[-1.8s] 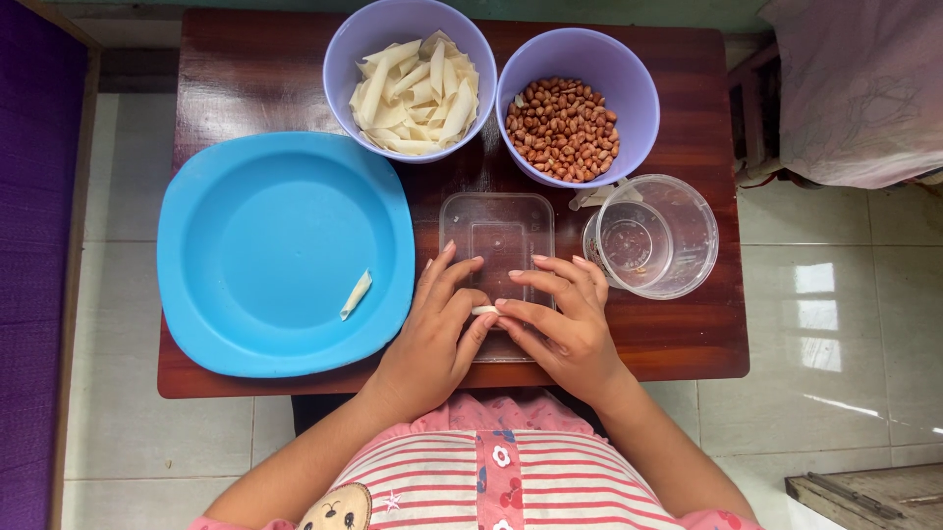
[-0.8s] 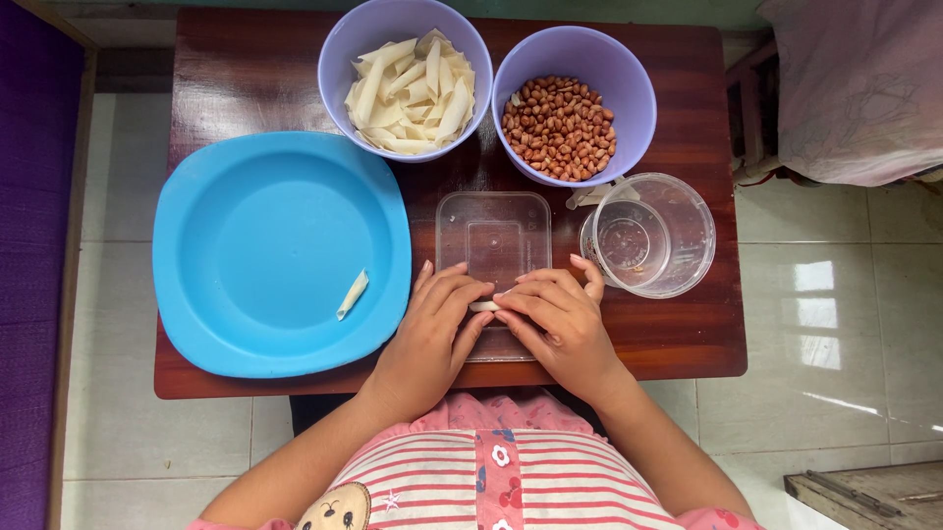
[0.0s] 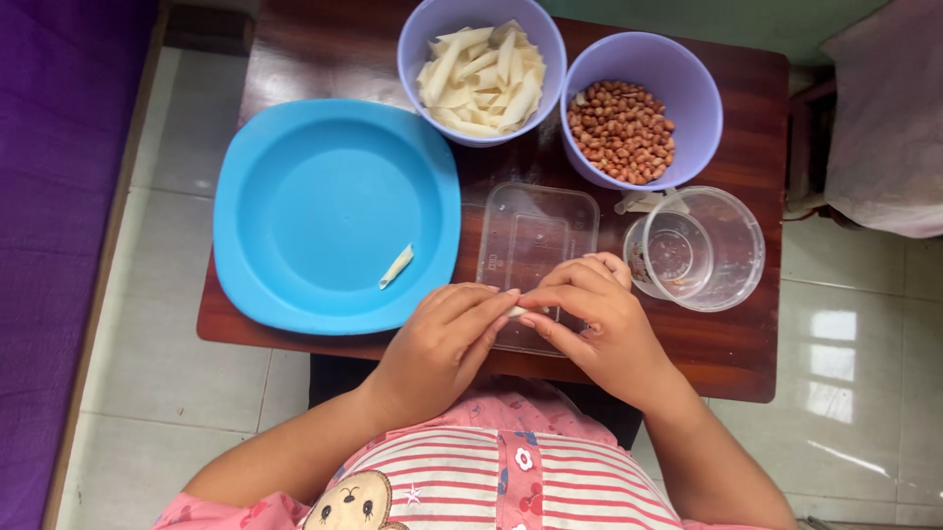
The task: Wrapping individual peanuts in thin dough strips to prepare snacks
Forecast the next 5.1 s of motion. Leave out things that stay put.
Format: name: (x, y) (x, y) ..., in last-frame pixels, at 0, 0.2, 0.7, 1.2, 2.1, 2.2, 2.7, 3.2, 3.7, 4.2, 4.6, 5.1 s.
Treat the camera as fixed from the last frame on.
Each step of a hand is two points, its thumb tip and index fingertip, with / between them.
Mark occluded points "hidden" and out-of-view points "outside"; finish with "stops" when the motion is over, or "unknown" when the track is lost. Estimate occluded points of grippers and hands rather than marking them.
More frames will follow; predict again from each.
rolled dough wrapper: (517, 311) (454, 299) (390, 268) (392, 268) (391, 269) (390, 262) stops
thin square dough wrapper: hidden hidden hidden hidden hidden hidden hidden (456, 86) (536, 280) (547, 292) (549, 296) (560, 296)
left hand: (505, 322)/(517, 296) (441, 309)/(451, 288) (370, 275)/(373, 264) (374, 273)/(372, 265) (387, 281)/(377, 262) (386, 273)/(373, 251) (439, 104)/(421, 99) (449, 90)/(438, 89) (540, 292)/(545, 268) (554, 296)/(559, 276) (550, 298)/(557, 278) (546, 296)/(547, 283)
right hand: (521, 317)/(521, 306) (460, 306)/(458, 295) (394, 267)/(394, 255) (396, 264)/(396, 256) (403, 261)/(401, 253) (402, 259)/(396, 247) (467, 78)/(440, 63) (459, 95)/(445, 79) (555, 272)/(534, 249) (556, 300)/(560, 277) (566, 288)/(560, 284) (570, 291)/(573, 263)

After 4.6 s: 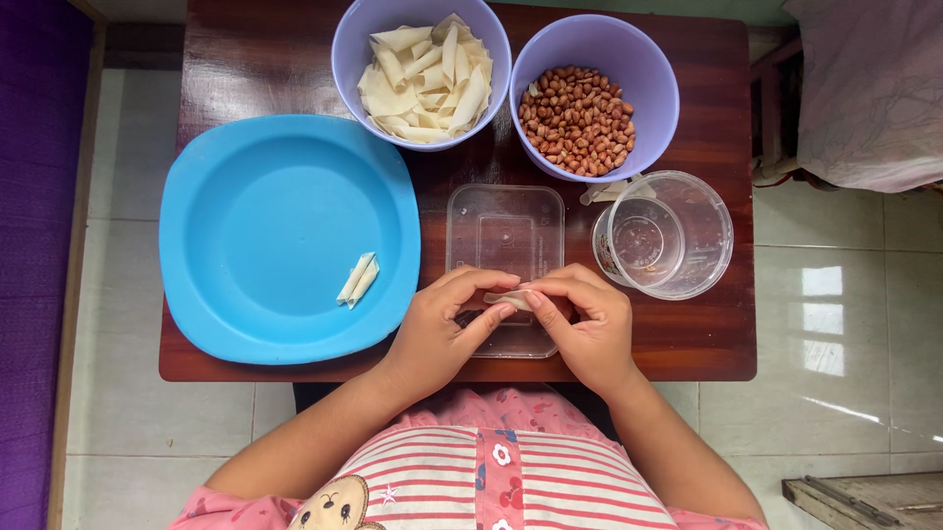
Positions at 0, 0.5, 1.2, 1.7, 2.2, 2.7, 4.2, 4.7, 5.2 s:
thin square dough wrapper: (511, 300) (523, 299) (525, 299) (524, 301) (513, 319) (514, 318) (513, 291) (512, 281) (512, 281)
clear rectangular plastic lid: (504, 268) (504, 268) (504, 268) (506, 299) (512, 295) (512, 295) (508, 282) (509, 262) (509, 262)
left hand: (512, 303)/(517, 282) (508, 302)/(508, 287) (523, 321)/(513, 310) (510, 313)/(505, 305) (507, 325)/(509, 263) (497, 305)/(516, 304) (501, 306)/(510, 277) (509, 316)/(509, 286) (513, 311)/(518, 279)
right hand: (528, 290)/(522, 286) (535, 292)/(536, 262) (542, 288)/(546, 263) (544, 297)/(546, 271) (535, 333)/(540, 298) (521, 328)/(523, 298) (518, 331)/(516, 299) (518, 314)/(514, 291) (583, 283)/(576, 263)

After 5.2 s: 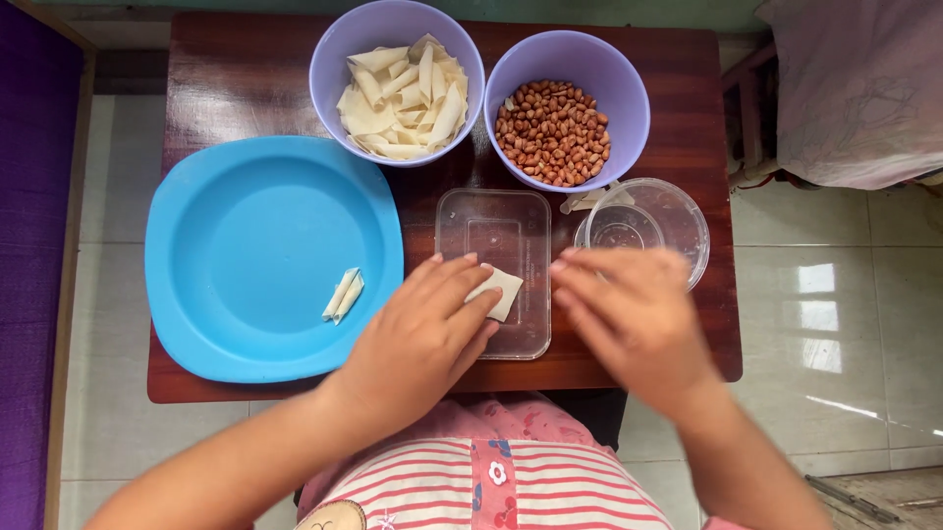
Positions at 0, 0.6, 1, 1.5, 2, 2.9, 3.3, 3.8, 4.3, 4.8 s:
left hand: (495, 321)/(499, 289) (501, 141)/(507, 160) (523, 133)/(526, 148) (493, 319)/(493, 302) (487, 314)/(494, 300) (489, 314)/(497, 286) (488, 316)/(497, 285) (494, 320)/(498, 286) (488, 310)/(483, 305) (487, 312)/(485, 308)
right hand: (562, 291)/(554, 272) (558, 164)/(542, 158) (557, 166)/(545, 165) (543, 307)/(539, 285) (507, 316)/(504, 306) (500, 321)/(498, 309) (501, 319)/(499, 307) (503, 313)/(498, 301) (499, 318)/(494, 301) (503, 308)/(497, 301)

